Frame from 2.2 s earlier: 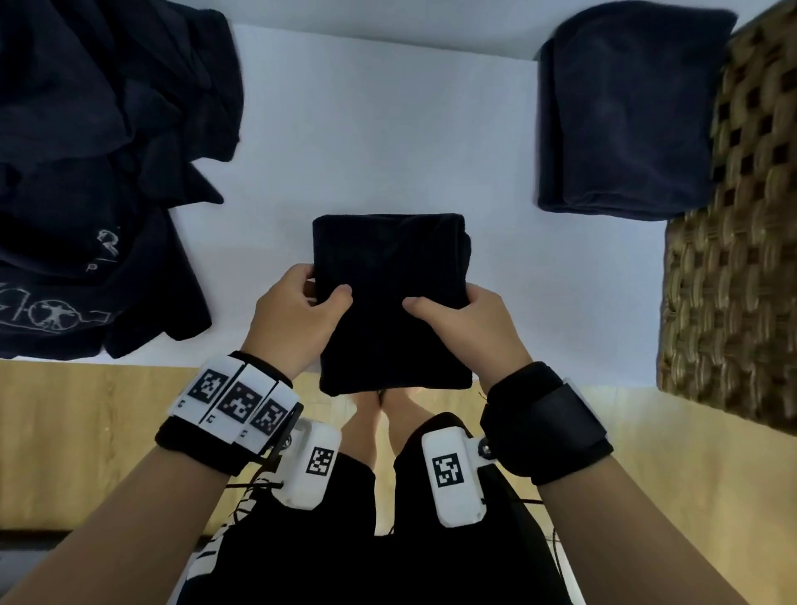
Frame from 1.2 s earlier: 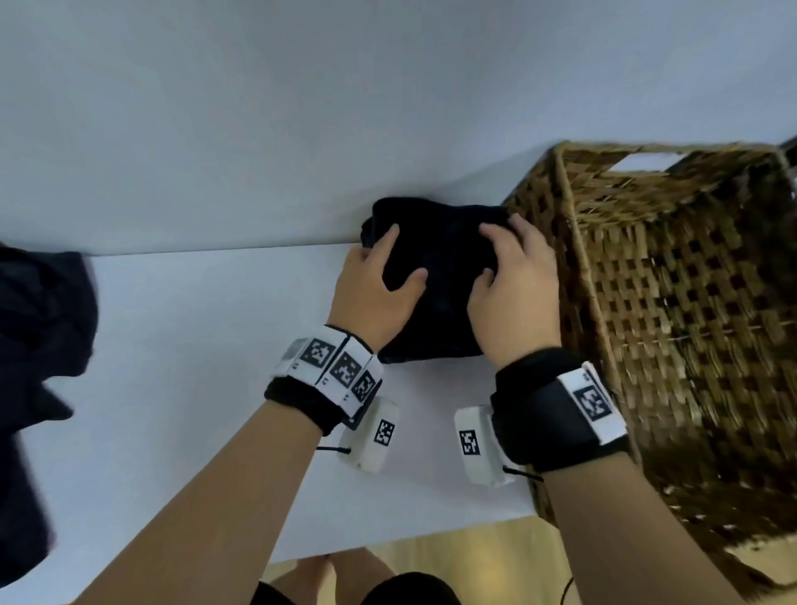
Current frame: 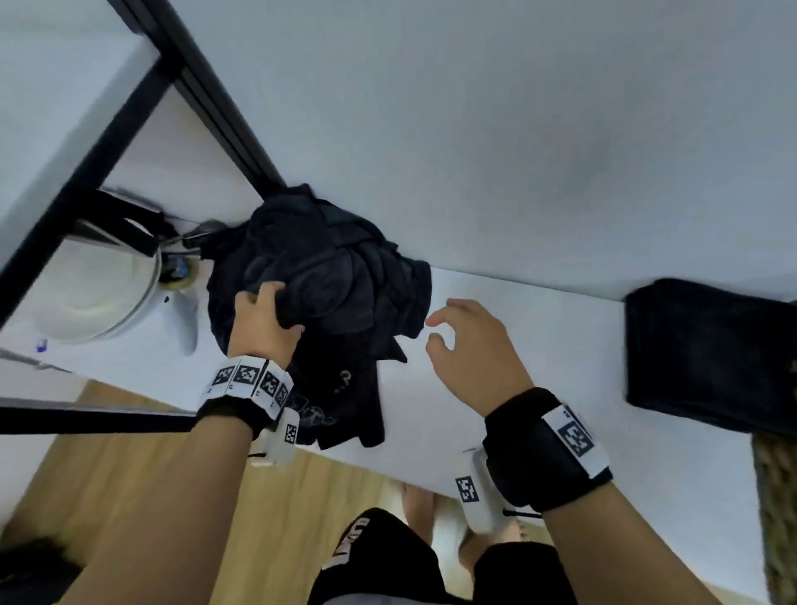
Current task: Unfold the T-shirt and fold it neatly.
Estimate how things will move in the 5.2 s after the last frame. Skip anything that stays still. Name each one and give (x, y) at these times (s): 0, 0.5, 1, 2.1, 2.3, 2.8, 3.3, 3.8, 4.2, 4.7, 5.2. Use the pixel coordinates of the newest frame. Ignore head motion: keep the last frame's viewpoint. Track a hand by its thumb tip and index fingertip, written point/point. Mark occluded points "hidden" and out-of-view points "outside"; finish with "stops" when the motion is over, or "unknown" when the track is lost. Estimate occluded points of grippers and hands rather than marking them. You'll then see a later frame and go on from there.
navy towel with logo: (311, 284) (286, 262) (307, 267) (605, 480) (582, 483) (569, 475) (501, 553) outside outside (508, 474) (497, 464)
left hand: (298, 326)/(283, 295) (299, 289)/(305, 288) (358, 239)/(353, 243) (529, 423)/(536, 418) (549, 409)/(542, 410) (637, 519)/(708, 446) outside/(660, 595) outside outside/(324, 590) (393, 366)/(422, 300) (386, 461)/(410, 397)
right hand: (435, 335)/(425, 324) (424, 327)/(417, 314) (460, 355)/(446, 325) (652, 438)/(622, 430) (626, 446)/(610, 444) (654, 449)/(645, 380) (577, 511)/(539, 530) outside outside (765, 521)/outside (628, 555)/(639, 478)

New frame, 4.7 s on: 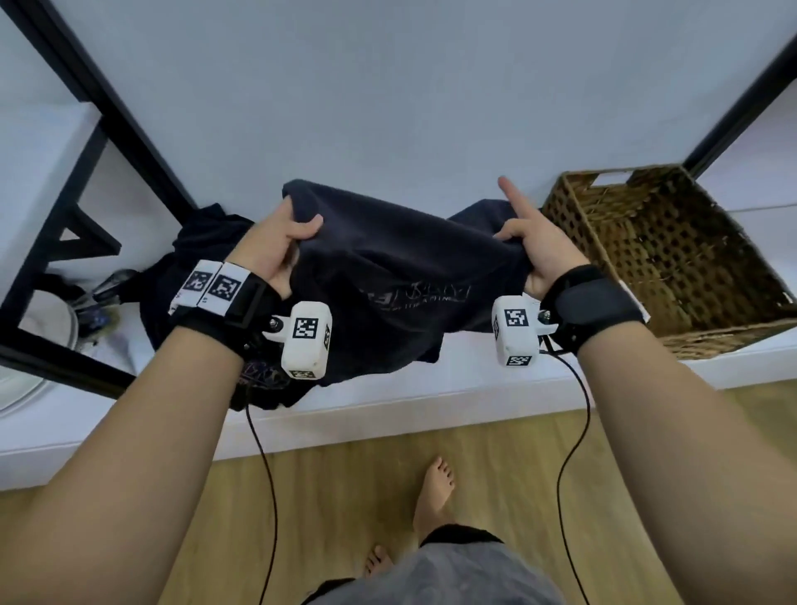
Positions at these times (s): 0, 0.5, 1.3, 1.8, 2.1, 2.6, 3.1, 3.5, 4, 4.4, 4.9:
navy towel with logo: (401, 277) (403, 305) (403, 328) (401, 320) (405, 323) (407, 317) (402, 320) (401, 315) (401, 313) (401, 321) (406, 337)
left hand: (324, 226)/(329, 198) (338, 323)/(341, 286) (389, 380)/(372, 347) (399, 380)/(390, 330) (388, 331)/(384, 294) (389, 332)/(382, 279) (381, 337)/(379, 279) (385, 325)/(376, 270) (388, 378)/(372, 331) (380, 374)/(370, 347) (353, 407)/(355, 404)
right hand: (498, 242)/(496, 181) (484, 326)/(476, 286) (463, 407)/(466, 375) (435, 306)/(436, 289) (439, 276)/(451, 263) (453, 258)/(450, 239) (418, 298)/(426, 265) (429, 328)/(432, 297) (439, 363)/(443, 323) (466, 368)/(469, 372) (476, 401)/(487, 395)

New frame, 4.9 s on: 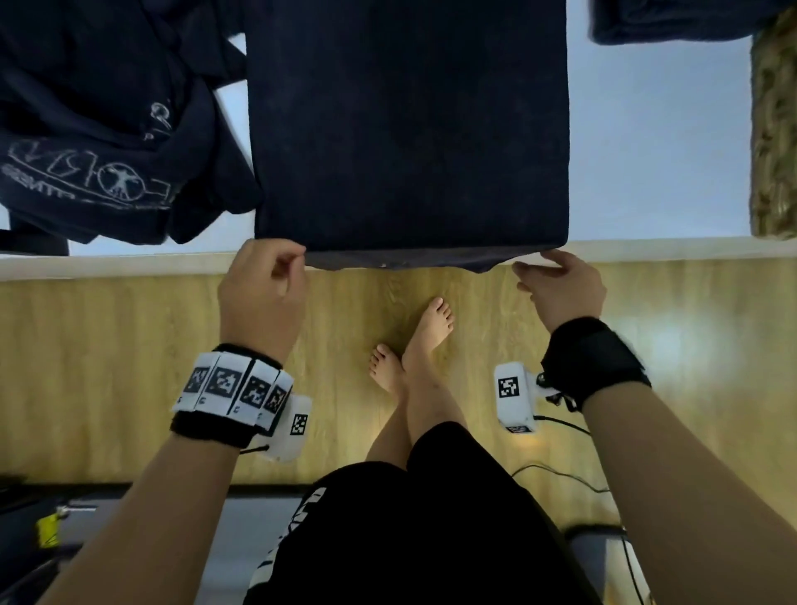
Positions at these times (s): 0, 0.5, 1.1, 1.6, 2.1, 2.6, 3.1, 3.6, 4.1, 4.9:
navy towel with logo: (408, 125) (408, 145) (397, 111) (415, 80) (417, 80) (416, 96) (411, 82) outside (411, 21) (408, 0)
left hand: (295, 257)/(300, 251) (301, 265)/(296, 264) (160, 95)/(134, 87) outside (269, 225)/(260, 223) (278, 254)/(259, 258) (252, 228)/(252, 218) outside outside outside
right hand: (516, 261)/(534, 251) (517, 256)/(518, 266) (704, 72)/(720, 42) outside (592, 208)/(602, 205) (556, 250)/(567, 250) (603, 197)/(586, 186) outside outside outside

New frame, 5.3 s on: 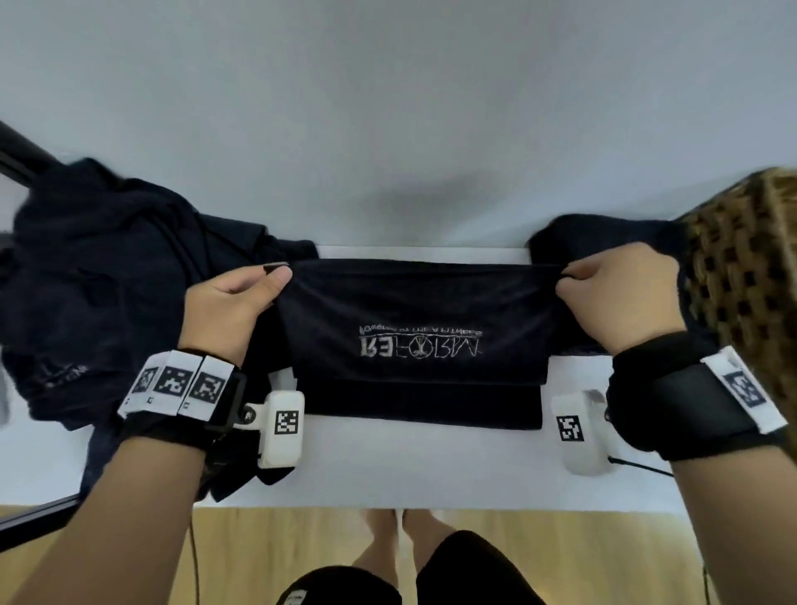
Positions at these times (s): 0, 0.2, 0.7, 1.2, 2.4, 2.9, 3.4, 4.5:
navy towel with logo: (420, 339) (424, 326) (538, 212) (564, 356) (436, 247) (431, 375) (421, 392) (411, 379)
left hand: (291, 268)/(284, 266) (240, 264)/(240, 252) unknown
right hand: (572, 277)/(566, 289) (629, 282)/(617, 274) unknown

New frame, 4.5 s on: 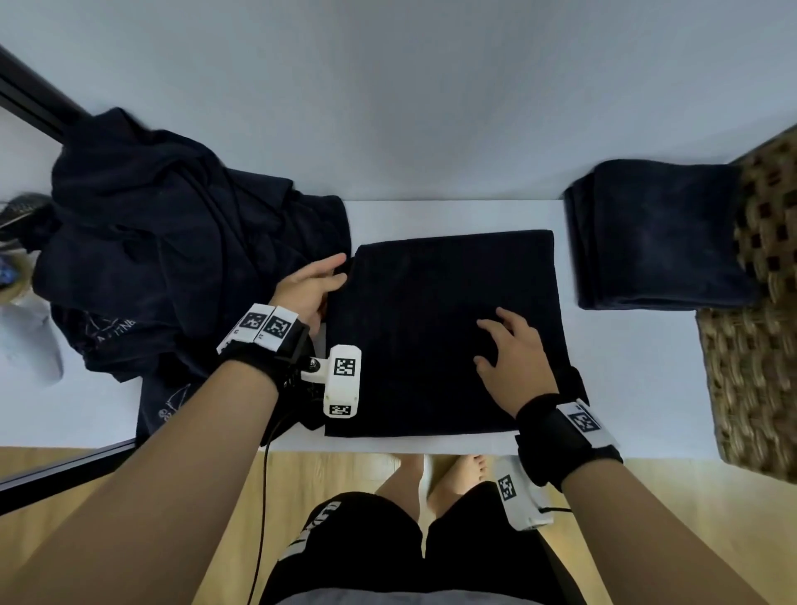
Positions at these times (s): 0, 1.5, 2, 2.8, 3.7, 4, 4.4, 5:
navy towel with logo: (443, 334) (446, 334) (458, 351) (465, 362) (455, 331) stops
left hand: (346, 279)/(346, 259) (344, 262)/(351, 257) (379, 395)/(368, 356) (356, 379)/(351, 375) (347, 299)/(328, 300) (324, 277)/(340, 300) (346, 285)/(342, 276) (355, 289)/(341, 298)
right hand: (480, 357)/(481, 322) (489, 365)/(483, 323) (502, 402)/(498, 372) (574, 367)/(577, 355) (543, 300)/(571, 263) (495, 321)/(496, 280) stops

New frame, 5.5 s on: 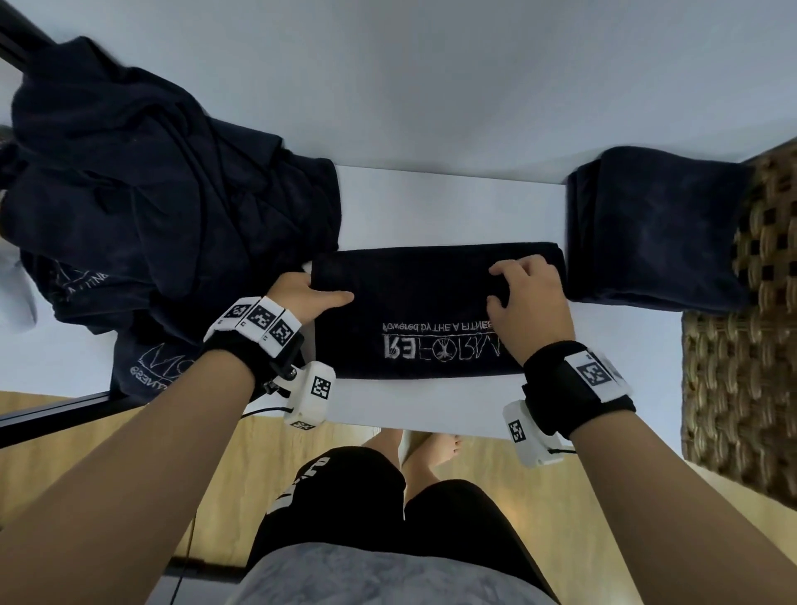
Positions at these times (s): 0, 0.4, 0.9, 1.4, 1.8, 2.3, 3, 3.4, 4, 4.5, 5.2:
navy towel with logo: (436, 309) (434, 324) (440, 361) (447, 363) (458, 371) (459, 375) (469, 373) (466, 365) (512, 383) (664, 399) (667, 412)
left hand: (351, 293)/(340, 292) (349, 343)/(341, 325) (429, 391)/(421, 328) (442, 402)/(423, 387) (432, 416)/(454, 395) (391, 400)/(411, 387) (396, 350)/(384, 333) (410, 351)/(388, 333) (471, 365)/(446, 353) (609, 374)/(584, 360) (274, 348)/(271, 348)
right hand: (492, 297)/(494, 269) (466, 360)/(483, 305) (441, 331)/(419, 345) (444, 395)/(428, 375) (458, 378)/(447, 375) (444, 396)/(451, 416) (495, 355)/(482, 328) (504, 360)/(490, 338) (514, 364)/(525, 357) (663, 417)/(678, 377) (395, 375)/(380, 349)

